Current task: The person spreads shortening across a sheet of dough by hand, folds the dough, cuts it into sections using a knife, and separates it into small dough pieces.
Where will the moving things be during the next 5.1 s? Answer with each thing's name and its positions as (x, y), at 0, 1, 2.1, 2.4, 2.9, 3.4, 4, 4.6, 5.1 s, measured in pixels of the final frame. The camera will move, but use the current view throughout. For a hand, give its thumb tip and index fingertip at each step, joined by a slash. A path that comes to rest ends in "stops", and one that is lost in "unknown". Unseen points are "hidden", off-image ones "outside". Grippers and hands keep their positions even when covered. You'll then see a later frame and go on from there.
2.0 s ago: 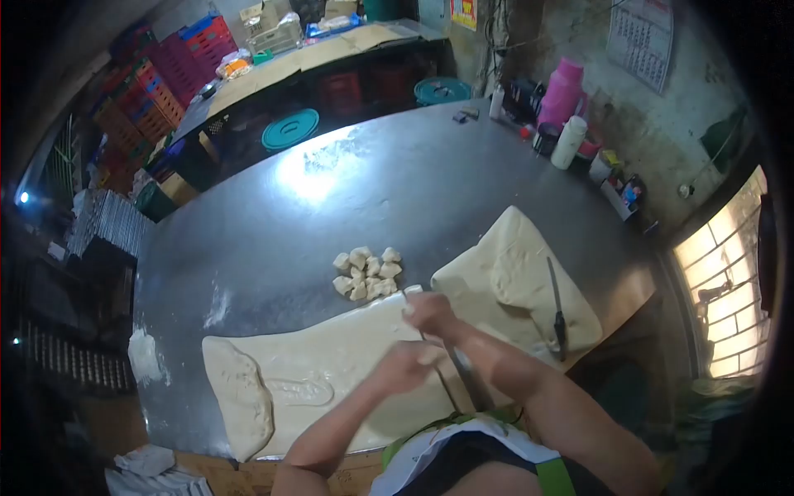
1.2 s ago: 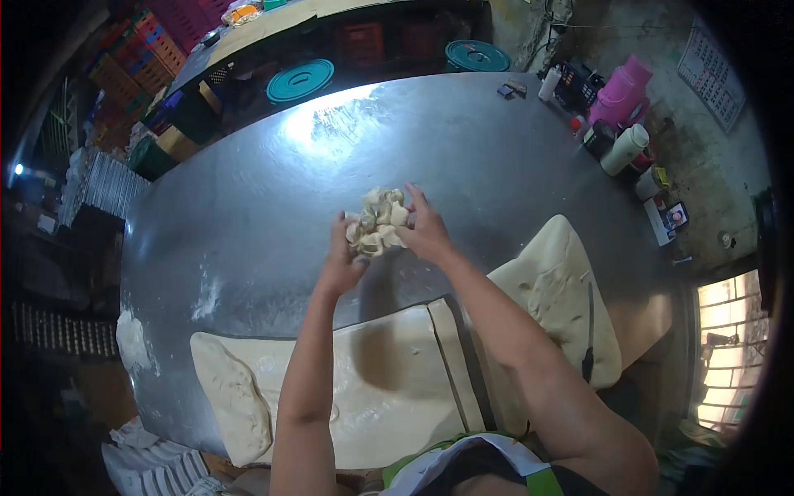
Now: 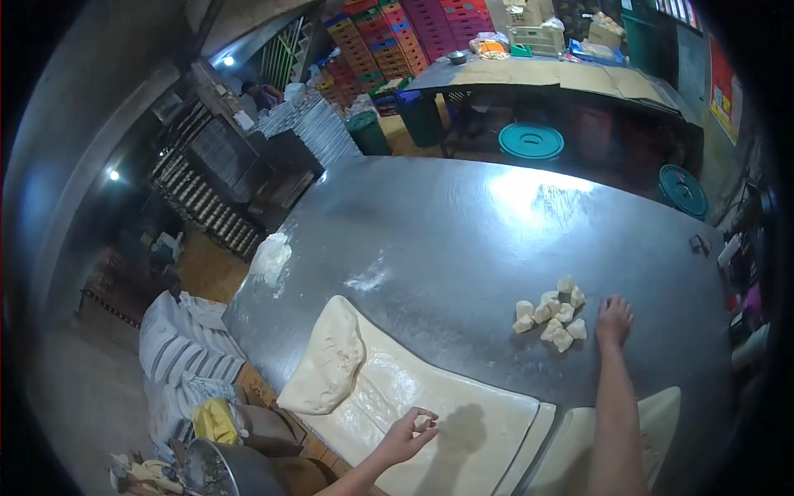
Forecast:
long dough strip: (528, 449) (505, 464) outside (446, 485) (468, 462) (460, 456) (459, 450) (459, 441) (445, 451)
left hand: (434, 429)/(431, 417) (454, 490)/(469, 470) outside outside outside/(459, 485) outside outside/(497, 489) (479, 482)/(493, 472) outside
right hand: (608, 303)/(613, 304) (521, 426)/(537, 418) unknown

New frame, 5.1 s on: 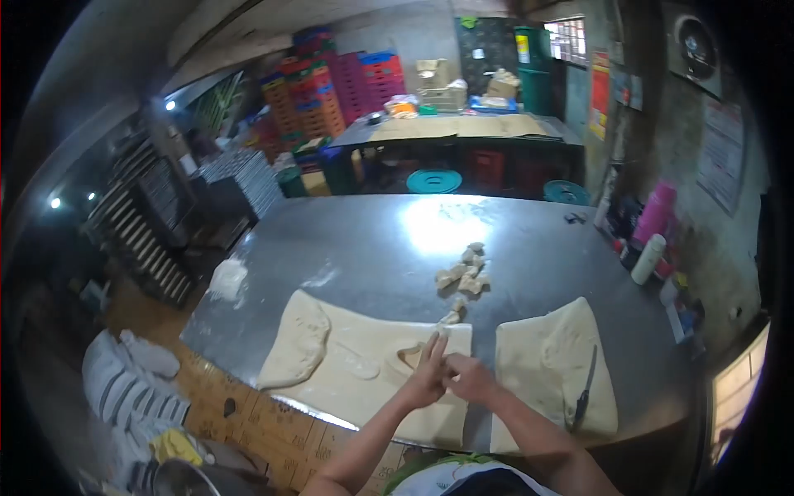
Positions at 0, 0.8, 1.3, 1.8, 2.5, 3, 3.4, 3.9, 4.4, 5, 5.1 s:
long dough strip: (416, 366) (419, 359) (425, 375) (425, 361) (422, 358) (438, 383) (421, 376) (428, 365) (455, 369) (431, 361) (437, 363)
left hand: (449, 364)/(448, 348) (434, 369)/(441, 356) (454, 394)/(459, 380) (447, 372)/(452, 358) (430, 363)/(439, 345) (451, 393)/(450, 387) (450, 389)/(450, 381) (434, 365)/(438, 351) (451, 381)/(456, 376) (434, 373)/(443, 357) (437, 371)/(446, 359)
right hand: (442, 370)/(443, 351) (445, 366)/(451, 350) (455, 361)/(462, 344) (430, 369)/(436, 350) (428, 357)/(429, 341) (453, 362)/(465, 353) (430, 372)/(439, 361) (428, 375)/(428, 351) (445, 368)/(455, 354) (436, 361)/(436, 350) (436, 363)/(438, 352)

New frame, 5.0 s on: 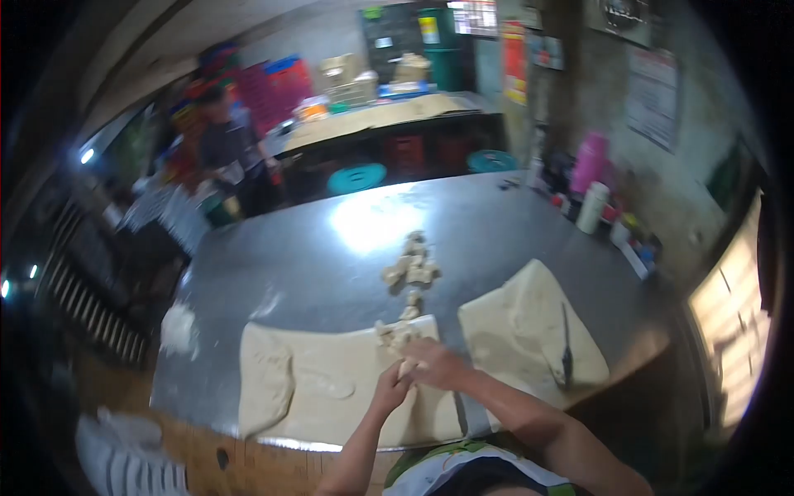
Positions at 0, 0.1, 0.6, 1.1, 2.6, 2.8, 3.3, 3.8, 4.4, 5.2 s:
handful of small dough pieces: (396, 334) (396, 334) (396, 334) (396, 334) (396, 334) (396, 334) (395, 341) (391, 285) (392, 262) (392, 265)
left hand: (412, 376)/(416, 358) (415, 375)/(419, 360) (435, 381)/(442, 367) (413, 372)/(419, 359) (416, 365)/(414, 349) (413, 358)/(414, 339) (410, 370)/(400, 357) (395, 292)/(379, 275) (399, 267)/(392, 255) (426, 366)/(421, 364)
right hand: (411, 366)/(408, 355) (412, 368)/(410, 357) (437, 356)/(441, 342) (415, 373)/(413, 361) (419, 368)/(426, 349) (399, 373)/(401, 353) (418, 368)/(421, 335) (407, 292)/(409, 264) (422, 270)/(422, 250) (566, 349)/(571, 337)

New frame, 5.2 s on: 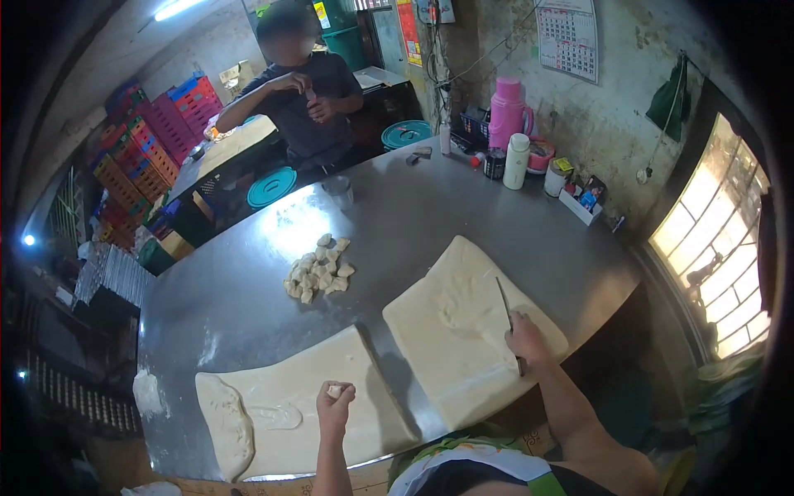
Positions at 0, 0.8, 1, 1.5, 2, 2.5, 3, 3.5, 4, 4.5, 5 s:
black-handled knife: (510, 322) (445, 339) (413, 321) (449, 392) (496, 414) (411, 301) (502, 437) (505, 369) (478, 325) stops
long dough strip: hidden hidden hidden (423, 371) (423, 371) (423, 371) (423, 371) (423, 371) (423, 371) (423, 377) (490, 376)
left hand: (352, 388)/(346, 387) (374, 382)/(370, 382) (356, 385)/(352, 385) (408, 409)/(404, 408) (418, 442)/(414, 443) (372, 433)/(365, 433) (457, 447)/(451, 445) (425, 439)/(417, 437) (364, 390)/(379, 377) (390, 393)/(385, 378) (460, 408)/(454, 394)
right hand: (509, 331)/(514, 316) (458, 362)/(452, 336) (430, 350)/(419, 323) (467, 418)/(455, 392) (507, 438)/(504, 415) (424, 319)/(414, 296) (508, 464)/(503, 439) (506, 393)/(516, 367) (369, 311)/(375, 300) (394, 362)/(395, 352) (521, 384)/(542, 353)

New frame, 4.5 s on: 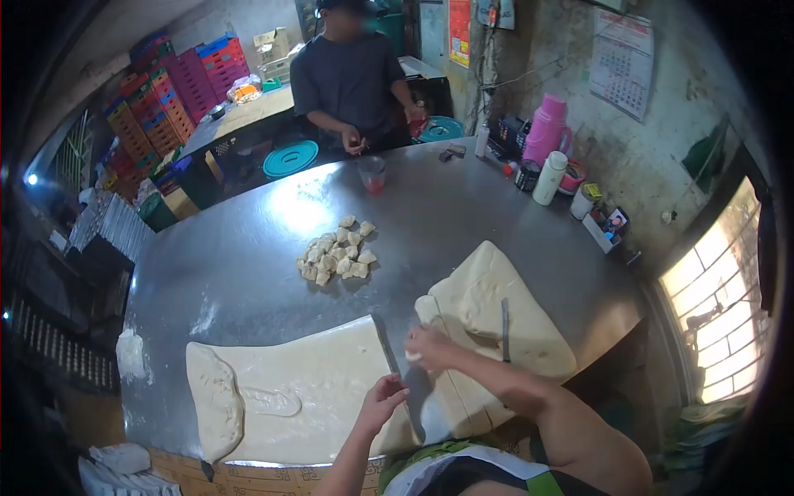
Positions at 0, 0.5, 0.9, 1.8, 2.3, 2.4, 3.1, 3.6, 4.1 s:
long dough strip: (434, 378) (511, 386) (418, 409) (371, 403) (396, 403) (388, 397) (394, 399) (376, 396) (364, 393)
left hand: (406, 392)/(399, 376) (471, 414)/(466, 399) (368, 416)/(363, 389) (376, 388)/(374, 367) (433, 433)/(444, 421) (418, 405)/(419, 386) (409, 399)/(415, 385) (404, 406)/(411, 395) (394, 394)/(396, 371)
right hand: (411, 360)/(414, 350) (576, 396)/(594, 369) (476, 401)/(499, 393) (377, 403)/(368, 385) (418, 378)/(421, 364) (416, 365)/(423, 350) (411, 377)/(415, 359) (411, 377)/(415, 361) (387, 380)/(388, 360)

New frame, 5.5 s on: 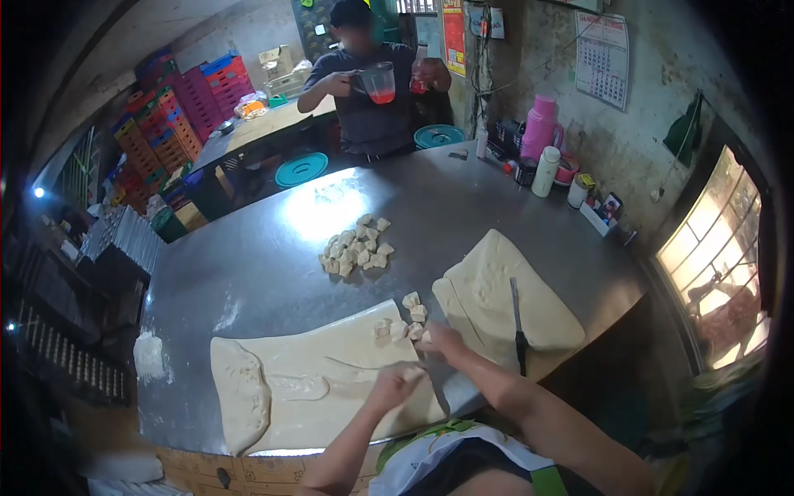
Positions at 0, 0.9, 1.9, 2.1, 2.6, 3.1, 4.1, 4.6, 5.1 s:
long dough strip: (387, 371) (358, 357) (398, 350) (409, 361) (391, 334) (428, 364) (400, 342) (426, 336) (451, 358)
left hand: (418, 377)/(423, 364) (365, 352)/(369, 340) (408, 354)/(411, 345) (410, 368)/(414, 366) (393, 341)/(399, 320) (427, 364)/(434, 350) (404, 335)/(405, 318) (440, 333)/(438, 319) (452, 363)/(458, 343)
right hand: (413, 351)/(418, 338) (365, 368)/(361, 353) (403, 349)/(404, 332) (409, 342)/(412, 326) (392, 339)/(390, 322) (424, 336)/(429, 324) (400, 359)/(393, 334) (437, 333)/(441, 321) (437, 339)/(439, 322)

